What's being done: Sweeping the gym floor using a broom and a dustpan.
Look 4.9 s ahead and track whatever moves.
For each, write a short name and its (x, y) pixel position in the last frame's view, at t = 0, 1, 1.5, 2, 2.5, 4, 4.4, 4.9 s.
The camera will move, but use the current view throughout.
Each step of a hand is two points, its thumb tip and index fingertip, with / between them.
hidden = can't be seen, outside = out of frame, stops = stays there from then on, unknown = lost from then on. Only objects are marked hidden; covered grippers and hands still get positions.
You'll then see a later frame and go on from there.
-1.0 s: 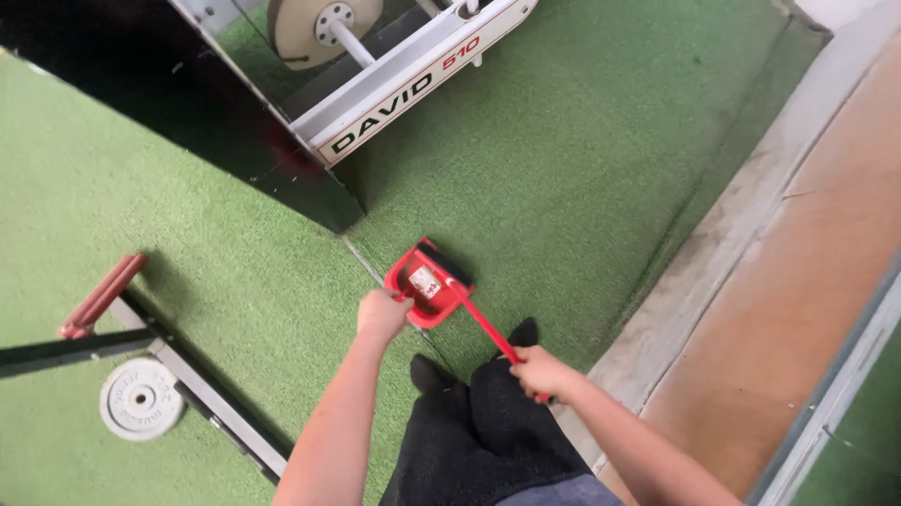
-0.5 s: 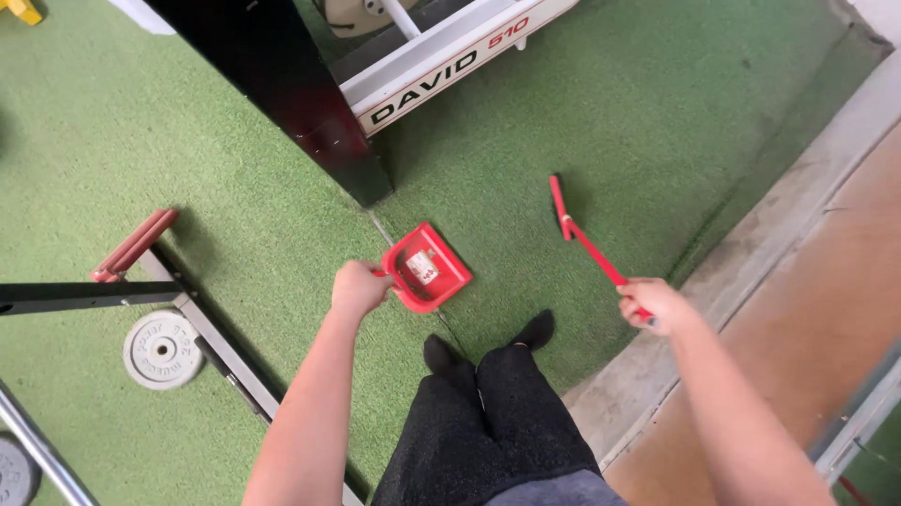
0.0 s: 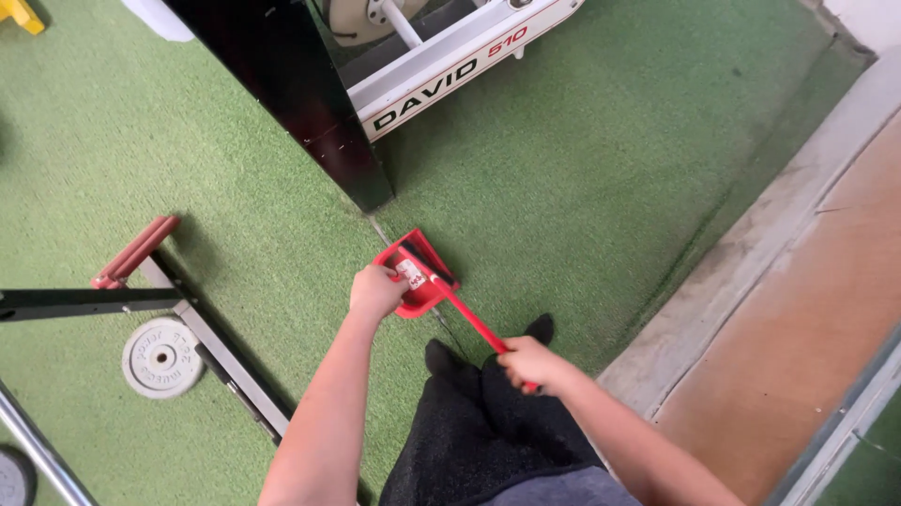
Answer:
red long-handled dustpan: (417, 275) (582, 212) (593, 206) (622, 186) (632, 182) (573, 275) (564, 275) (546, 274)
red broom with black bristles: (465, 311) (727, 237) (633, 261) (756, 203) (666, 240) (628, 340) (619, 366) (577, 339)
left hand: (404, 284)/(398, 288) (569, 232)/(557, 224) (593, 214)/(581, 215) (609, 195)/(596, 193) (628, 193)/(615, 191) (559, 294)/(554, 286) (556, 299)/(545, 291) (538, 302)/(527, 295)
right hand: (500, 360)/(493, 355) (727, 282)/(723, 283) (671, 322)/(659, 308) (755, 250)/(748, 241) (691, 293)/(679, 282) (615, 388)/(612, 380) (658, 445)/(644, 422) (570, 381)/(569, 380)

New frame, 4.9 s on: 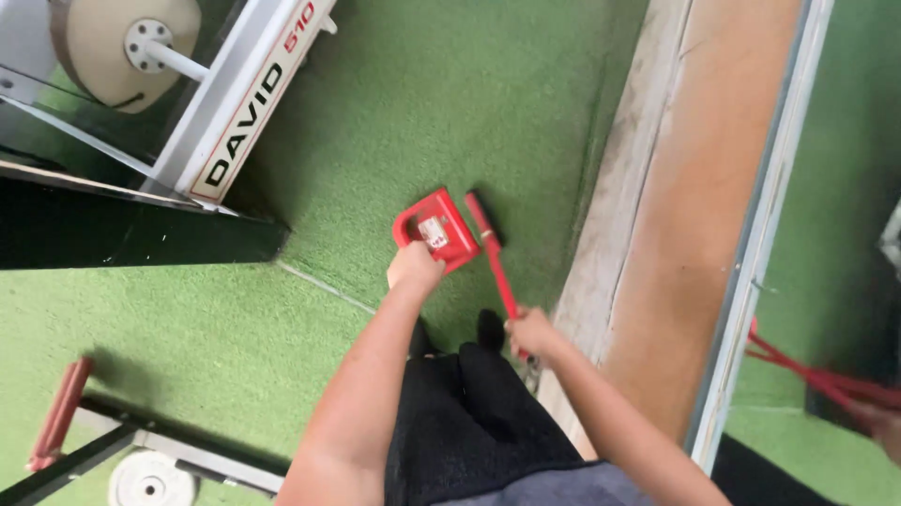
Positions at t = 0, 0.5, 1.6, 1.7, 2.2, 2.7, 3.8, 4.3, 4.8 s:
red long-handled dustpan: (435, 232) (429, 281) (357, 352) (350, 360) (301, 385) (252, 404) (222, 354) (240, 286) (239, 274)
red broom with black bristles: (501, 278) (579, 244) (521, 305) (535, 288) (379, 392) (420, 294) (369, 269) (367, 203) (333, 231)
left hand: (438, 263)/(428, 260) (395, 328)/(388, 321) (320, 399)/(317, 388) (315, 403)/(312, 392) (298, 402)/(291, 392) (204, 461)/(205, 449) (189, 409)/(188, 402) (220, 322)/(216, 325) (205, 321)/(199, 319)
right hand: (508, 321)/(510, 320) (640, 267)/(643, 271) (582, 341)/(567, 323) (578, 327)/(569, 316) (408, 445)/(399, 429) (461, 332)/(458, 317) (418, 278)/(416, 276) (386, 244)/(389, 243) (391, 230)/(391, 233)

